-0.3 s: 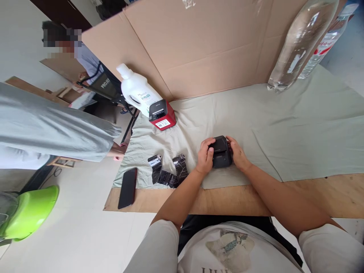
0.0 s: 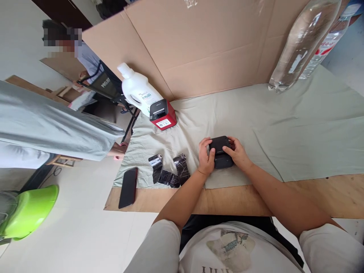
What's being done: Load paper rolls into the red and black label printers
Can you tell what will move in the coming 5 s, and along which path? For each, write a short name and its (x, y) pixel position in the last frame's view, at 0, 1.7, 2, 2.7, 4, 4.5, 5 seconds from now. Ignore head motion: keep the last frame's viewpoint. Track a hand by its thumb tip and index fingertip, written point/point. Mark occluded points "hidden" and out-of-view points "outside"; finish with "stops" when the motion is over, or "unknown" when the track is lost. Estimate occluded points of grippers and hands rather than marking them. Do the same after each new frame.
black label printer: (221, 152) (282, 103) stops
red label printer with black lid: (163, 114) (163, 114) (163, 114) (165, 115) (223, 138) stops
left hand: (213, 149)/(212, 139) (222, 154)/(224, 151) (223, 157)/(225, 153) (155, 116)/(157, 115) (209, 145)/(209, 125) (210, 142)/(211, 129) (228, 138)/(225, 136)
right hand: (222, 146)/(225, 137) (285, 92)/(290, 92) unknown

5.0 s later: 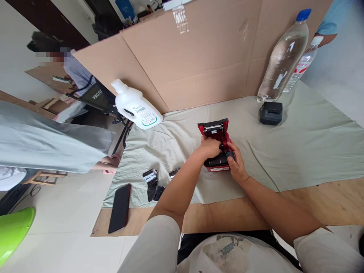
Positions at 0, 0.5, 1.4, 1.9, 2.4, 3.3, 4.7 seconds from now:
paper roll with black strip: (221, 148) (218, 145) (150, 178) (153, 180) (218, 148) (217, 151) (216, 153)
left hand: (223, 151)/(220, 148) (220, 151)/(221, 143) (146, 178)/(145, 172) (160, 167)/(160, 166) (221, 149)/(223, 147) (215, 150)/(219, 151) (200, 145)/(201, 134)
right hand: (228, 157)/(227, 143) (228, 158)/(227, 144) (227, 157)/(226, 144) (226, 157)/(226, 144) (218, 165)/(221, 156) (213, 167)/(213, 164) (218, 164)/(222, 162)

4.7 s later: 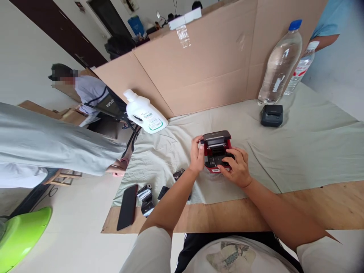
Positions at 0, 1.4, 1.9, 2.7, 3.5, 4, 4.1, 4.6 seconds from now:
black label printer: (272, 115) (272, 115) (272, 115) (272, 115) (260, 119) (211, 155) (211, 156) (216, 156)
red label printer with black lid: (217, 152) (218, 150) (164, 132) stops
left hand: (201, 145)/(202, 136) (200, 154)/(199, 144) (155, 129)/(158, 130) (209, 153)/(209, 149) (215, 155)/(216, 155) (205, 152)/(208, 146) (206, 151)/(209, 146) (210, 155)/(211, 143)
right hand: (219, 164)/(222, 162) (233, 151)/(225, 145) (217, 164)/(215, 159) (218, 166)/(215, 163) (254, 123)/(270, 109) (210, 165)/(219, 143) (211, 162)/(221, 143) (219, 155)/(222, 145)

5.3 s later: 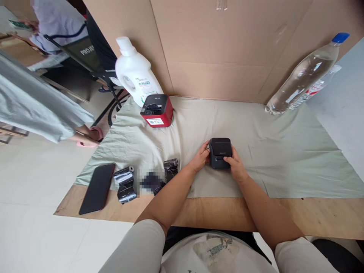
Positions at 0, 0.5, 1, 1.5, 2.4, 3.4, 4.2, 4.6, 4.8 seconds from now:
black label printer: (220, 153) (219, 160) (216, 167) stops
small paper roll with black strip: hidden (218, 159) (218, 159) (221, 161) (222, 165) (137, 183) (137, 178) stops
paper roll with black marbled strip: (171, 165) (171, 165) (171, 165) (171, 165) (171, 165) (171, 165) (176, 164) (215, 168) (218, 162)
left hand: (212, 148)/(213, 140) (215, 152)/(216, 141) (212, 147)/(208, 143) (222, 161)/(218, 161) (228, 166)/(222, 163) (138, 188)/(141, 181) (177, 166)/(183, 158) (220, 174)/(219, 165) (220, 164)/(222, 159)
right hand: (224, 155)/(225, 142) (228, 150)/(228, 148) (223, 151)/(223, 156) (225, 150)/(223, 155) (225, 150)/(223, 157) (224, 150)/(223, 156) stops

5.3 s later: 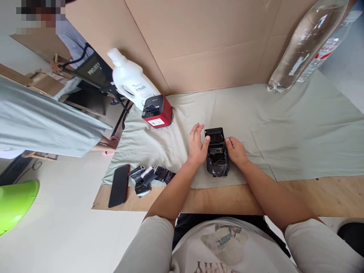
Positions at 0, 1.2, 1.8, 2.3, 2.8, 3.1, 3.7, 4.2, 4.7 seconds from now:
black label printer: (217, 155) (216, 152) (250, 114) (282, 105) stops
red label printer with black lid: (157, 111) (157, 111) (157, 111) (157, 111) (158, 112) (158, 112) (205, 133) (215, 140) (215, 140)
left hand: (208, 136)/(205, 127) (214, 152)/(207, 139) (224, 162)/(224, 151) (228, 172)/(230, 157) (142, 110)/(143, 112) (145, 113)/(149, 115) unknown
right hand: (226, 138)/(224, 144) (214, 147)/(219, 146) (253, 108)/(251, 113) (298, 96)/(288, 105) (220, 121)/(225, 110) (161, 122)/(168, 108) (211, 151)/(215, 132) (231, 132)/(227, 130) (220, 145)/(228, 128)

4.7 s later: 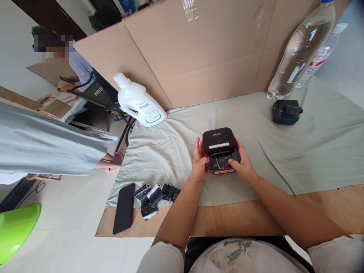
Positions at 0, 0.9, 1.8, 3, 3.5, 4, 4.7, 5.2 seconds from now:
paper roll with black strip: hidden (224, 149) (167, 177) (170, 173) stops
paper roll with glossy black and silver strip: (142, 191) (142, 191) hidden (149, 196) (180, 191) (218, 145) (219, 152) hidden
left hand: (210, 157)/(198, 137) (222, 152)/(223, 149) (171, 174)/(171, 168) (145, 203)/(153, 190) (178, 199)/(183, 181) (219, 150)/(221, 146) (210, 140)/(205, 123) (213, 166)/(212, 153)
right hand: (228, 157)/(234, 138) (240, 155)/(234, 140) (238, 155)/(234, 140) (236, 154)/(234, 140) (234, 154)/(233, 141) (234, 155)/(233, 141) (219, 172)/(225, 165) (223, 171)/(229, 154)

